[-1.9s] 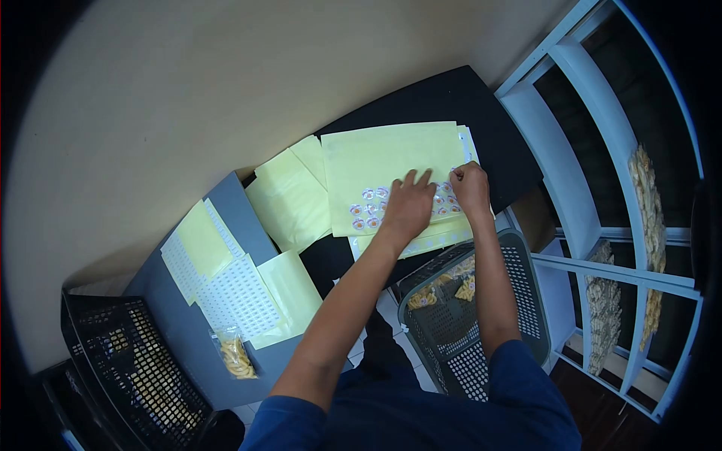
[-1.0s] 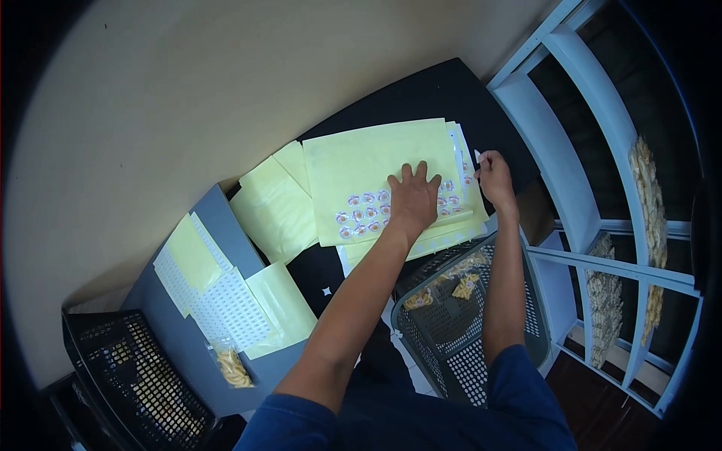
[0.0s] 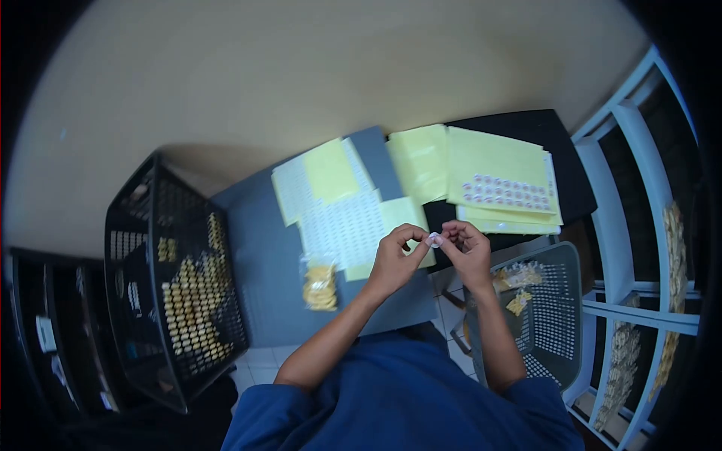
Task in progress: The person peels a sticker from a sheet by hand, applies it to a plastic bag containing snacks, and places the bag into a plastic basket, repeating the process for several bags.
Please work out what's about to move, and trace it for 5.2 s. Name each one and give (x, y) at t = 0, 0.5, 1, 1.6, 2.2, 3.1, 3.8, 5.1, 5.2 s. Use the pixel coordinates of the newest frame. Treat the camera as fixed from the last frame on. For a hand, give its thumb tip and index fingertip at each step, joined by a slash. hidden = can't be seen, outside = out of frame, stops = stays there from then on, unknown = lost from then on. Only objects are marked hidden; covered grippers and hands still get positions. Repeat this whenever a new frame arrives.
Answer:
round pink and white sticker: (434, 239) (348, 291) (309, 296) (309, 289) (306, 290) (306, 290) (304, 291) (314, 298) (313, 299)
left hand: (430, 241)/(428, 241) (316, 296)/(296, 281) (305, 291)/(307, 275) (300, 284)/(310, 277) (300, 288)/(308, 276) (301, 291)/(303, 276) (299, 289)/(303, 279) (302, 297)/(306, 284) (299, 295)/(307, 287)
right hand: (439, 237)/(443, 228) (347, 294)/(352, 293) (310, 299)/(318, 292) (311, 292)/(320, 286) (308, 293)/(316, 290) (308, 294)/(309, 283) (306, 292)/(309, 284) (317, 296)/(335, 263) (317, 299)/(334, 265)

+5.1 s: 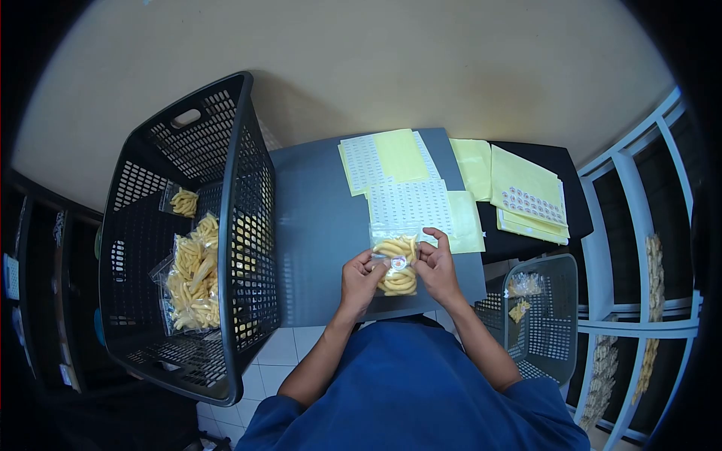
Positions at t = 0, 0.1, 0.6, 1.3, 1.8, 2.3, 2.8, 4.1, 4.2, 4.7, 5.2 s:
clear bag of yellow snack sticks: (396, 263) (396, 263) (389, 266) (486, 298) (519, 329) (517, 309) hidden hidden hidden hidden hidden
clear bag of yellow snack sticks: hidden hidden hidden hidden hidden hidden hidden (217, 243) (216, 235) (172, 169) (468, 210)
clear bag of yellow snack sticks: hidden hidden hidden hidden hidden hidden hidden (189, 253) (183, 245) (101, 231) (304, 128)
round pink and white sticker: (398, 263) (397, 263) (389, 268) (484, 299) hidden hidden hidden hidden hidden hidden hidden
left hand: (388, 260)/(389, 249) (387, 257)/(390, 251) (376, 260)/(387, 264) (468, 280)/(470, 267) (509, 298)/(512, 294) (528, 295)/(526, 295) (490, 291)/(491, 282) (206, 236)/(209, 234) (198, 226)/(202, 224) (132, 162)/(142, 149) (332, 71)/(350, 72)
right hand: (405, 260)/(423, 230) (403, 263)/(422, 232) (389, 264)/(417, 238) (488, 300)/(489, 291) (525, 323)/(526, 326) (527, 310)/(524, 318) (534, 222)/(537, 221) (165, 251)/(172, 232) (165, 248)/(166, 227) (165, 191)/(140, 163) (475, 181)/(474, 181)

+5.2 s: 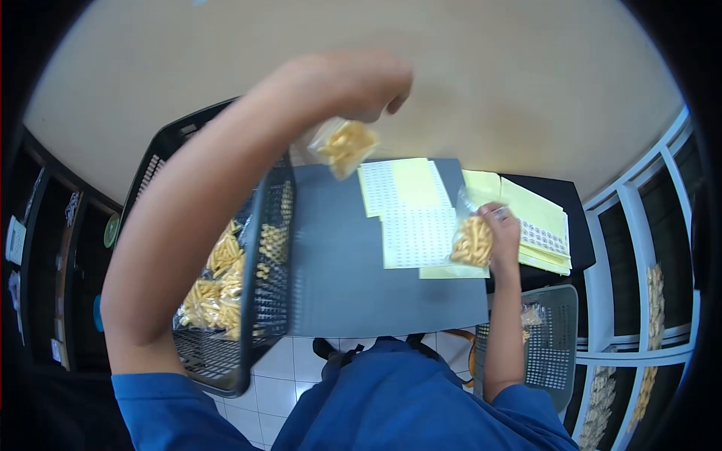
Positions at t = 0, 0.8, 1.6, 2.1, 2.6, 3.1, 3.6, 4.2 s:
clear bag of yellow snack sticks: (475, 236) (439, 292) (395, 303) (411, 306) (419, 302) stops
clear bag of yellow snack sticks: (343, 145) (361, 268) stops
sheet of small white labels: (419, 237) (419, 237) (419, 237) (419, 237) (419, 237) (421, 235) (418, 234) (439, 228)
left hand: (367, 99)/(382, 102) (432, 270)/(430, 262) (384, 278)/(385, 278) (395, 282)/(396, 283) (391, 262)/(380, 253) (400, 262)/(387, 249) (401, 261)/(388, 250) (394, 247)/(394, 240)
right hand: (482, 208)/(482, 208) (449, 268)/(445, 265) (417, 283)/(415, 283) (430, 282)/(431, 287) (465, 255)/(465, 251) (443, 243)/(459, 224) (441, 235)/(449, 215) (466, 232)/(486, 207)

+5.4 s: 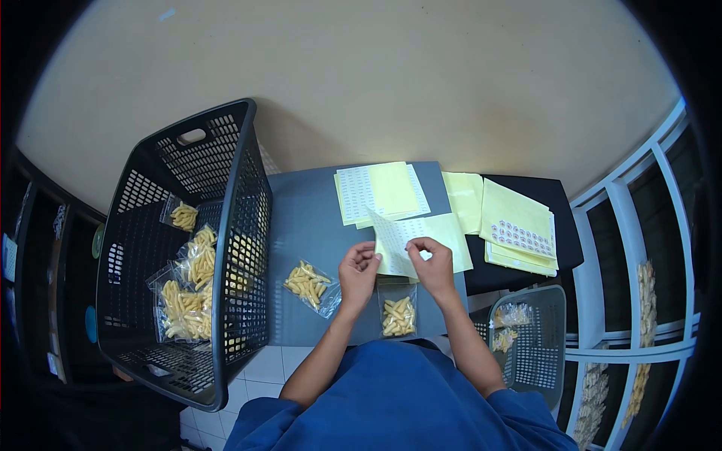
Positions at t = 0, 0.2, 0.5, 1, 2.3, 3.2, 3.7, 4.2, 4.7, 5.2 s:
clear bag of yellow snack sticks: (397, 312) (397, 312) (397, 312) (399, 314) (401, 309) (402, 304) (401, 303) (400, 307) (409, 314) (421, 297)
small white label: (407, 246) (422, 251) (413, 267) (400, 284) (394, 284) (392, 281) (389, 281) (390, 283) (403, 291) hidden
left hand: (377, 253)/(376, 246) (357, 253)/(355, 249) (392, 285)/(396, 273) (391, 293)/(395, 287) (388, 292)/(391, 285) (390, 287)/(393, 279) (385, 288)/(388, 280) (384, 284)/(388, 283) (398, 288)/(401, 291) (415, 277)/(407, 264)
right hand: (410, 247)/(409, 245) (423, 249)/(422, 247) (417, 270)/(418, 267) (411, 284)/(411, 278) (400, 287)/(402, 285) (394, 284)/(399, 282) (393, 282)/(399, 279) (393, 285)/(399, 280) (409, 292)/(415, 289) (499, 267)/(502, 263)

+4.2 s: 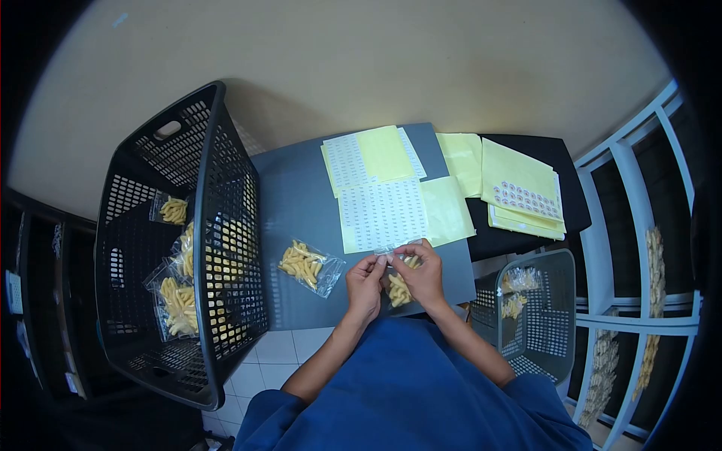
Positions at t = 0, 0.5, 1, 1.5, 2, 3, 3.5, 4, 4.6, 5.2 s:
clear bag of yellow snack sticks: (400, 281) (410, 287) (418, 270) stops
small white label: (387, 256) (402, 263) hidden hidden hidden hidden hidden hidden hidden hidden
left hand: (381, 258)/(385, 256) (396, 261)/(400, 263) (414, 248)/(404, 234) (504, 208)/(505, 199) (494, 182)/(483, 174) (506, 172)/(498, 162) (502, 188)/(497, 185) (499, 188)/(498, 184) (495, 191)/(496, 176) (496, 191)/(496, 177)
right hand: (390, 259)/(396, 253) (408, 264)/(415, 261) (504, 232)/(507, 228) (515, 191)/(514, 187) (512, 188)/(512, 181) (513, 186)/(514, 188) (512, 189)/(511, 185) (507, 184)/(503, 182) (508, 185)/(506, 182) (518, 188)/(513, 181)

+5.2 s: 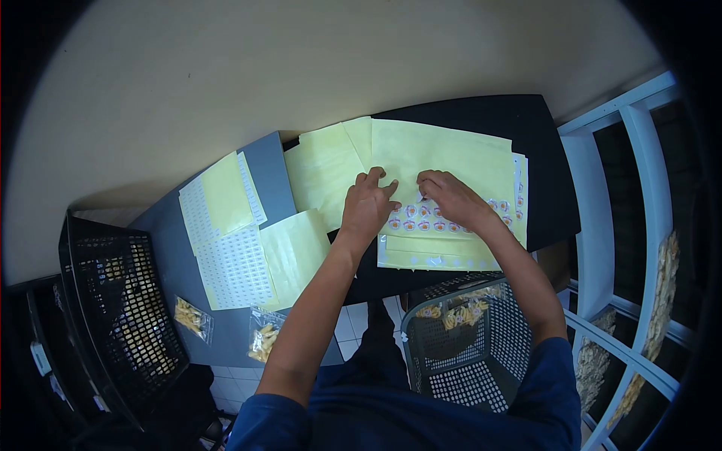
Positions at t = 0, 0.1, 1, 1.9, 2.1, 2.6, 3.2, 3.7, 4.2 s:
clear bag of yellow snack sticks: (265, 337) (265, 337) (265, 337) (263, 336) (246, 328) (230, 332) (230, 331) (234, 330) (230, 336)
round pink and white sticker: (421, 193) (426, 194) (329, 263) (280, 345) (263, 343) (240, 329) (240, 324) (243, 326) (237, 331)
left hand: (395, 207)/(396, 185) (394, 208)/(396, 184) (317, 274)/(315, 268) (263, 344)/(254, 322) (245, 334)/(245, 317) (220, 329)/(231, 318) (219, 329)/(229, 317) (230, 336)/(233, 316) (226, 336)/(232, 320)
right hand: (435, 199)/(424, 190) (439, 197)/(430, 188) (331, 280)/(334, 266) (272, 350)/(279, 348) (253, 349)/(259, 340) (232, 335)/(235, 327) (230, 331)/(237, 324) (233, 333)/(240, 328) (231, 343)/(229, 336)

